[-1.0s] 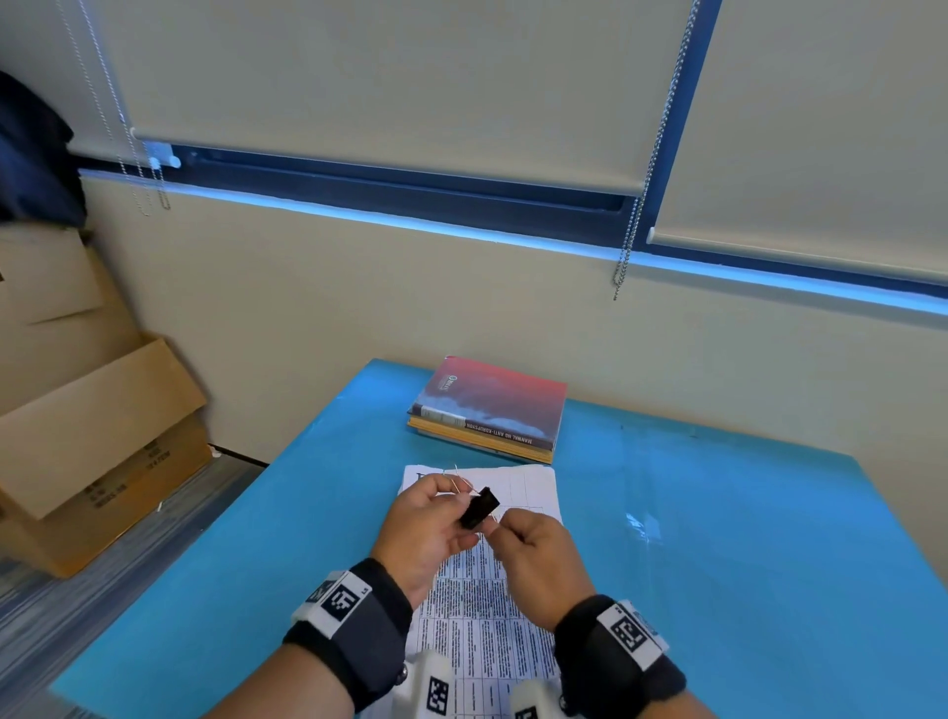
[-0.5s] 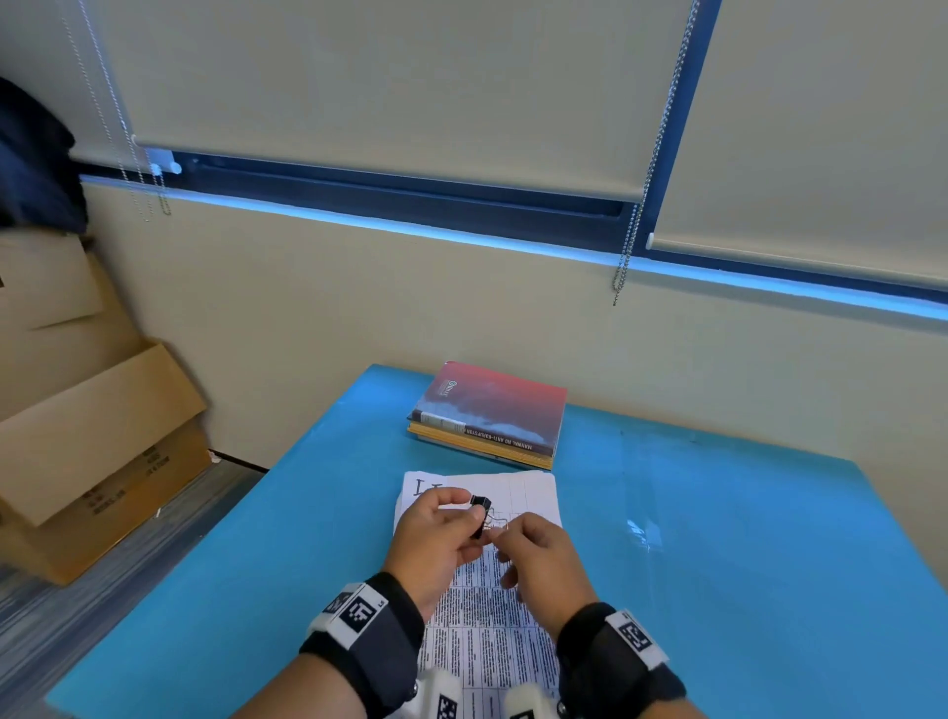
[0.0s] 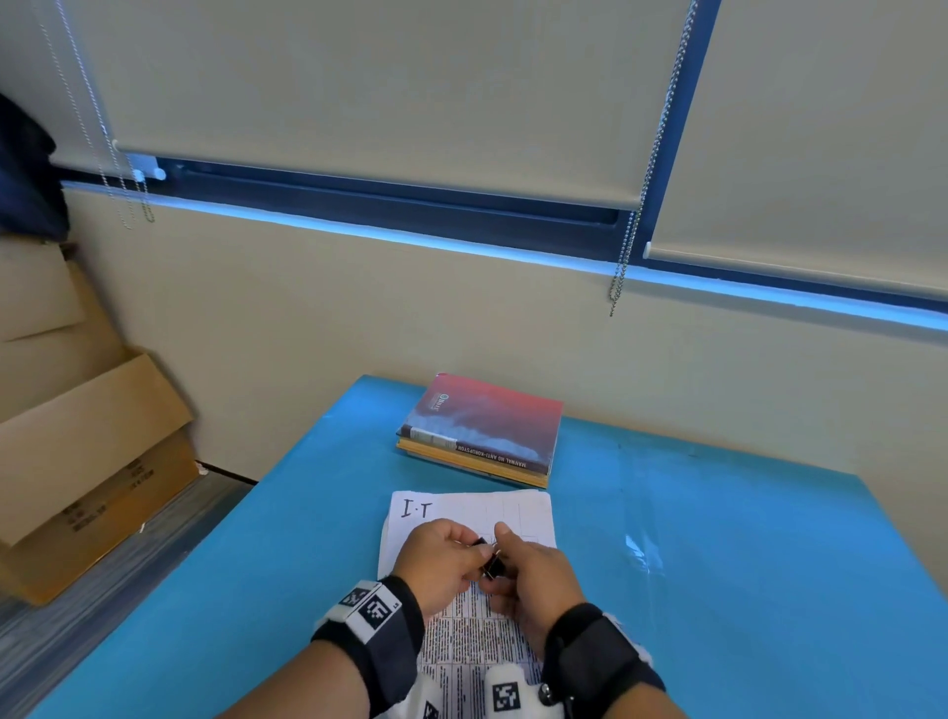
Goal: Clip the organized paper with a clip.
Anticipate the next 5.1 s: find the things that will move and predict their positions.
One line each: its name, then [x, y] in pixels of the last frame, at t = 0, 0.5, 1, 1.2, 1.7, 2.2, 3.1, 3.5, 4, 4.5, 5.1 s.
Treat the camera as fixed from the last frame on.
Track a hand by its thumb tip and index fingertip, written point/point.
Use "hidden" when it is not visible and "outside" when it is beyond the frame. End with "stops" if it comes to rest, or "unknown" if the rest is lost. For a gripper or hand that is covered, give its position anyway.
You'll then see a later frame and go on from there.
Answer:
black binder clip: [490, 562] [494, 560] [496, 558] [494, 558] [493, 499] [470, 492] [488, 505] [488, 497] [498, 506] [513, 492] [513, 492]
stack of printed papers: [468, 623] [468, 623] [457, 593] [457, 594] [463, 597] [468, 601] [482, 608] [482, 603] [484, 610] [499, 610] [494, 585]
left hand: [488, 548]/[478, 546] [456, 516]/[450, 509] [455, 518]/[444, 513] [449, 505]/[438, 505] [453, 495]/[459, 499] [458, 491]/[463, 487] [482, 507]/[479, 501] [475, 504]/[469, 503] [482, 505]/[481, 507] [429, 523]/[431, 505] [439, 492]/[447, 485]
right hand: [496, 528]/[482, 559] [494, 544]/[496, 568] [493, 554]/[498, 569] [493, 556]/[495, 567] [490, 516]/[497, 507] [480, 513]/[491, 511] [489, 520]/[482, 497] [503, 479]/[497, 503] [504, 524]/[503, 512] [582, 537]/[573, 544] [572, 501]/[571, 490]

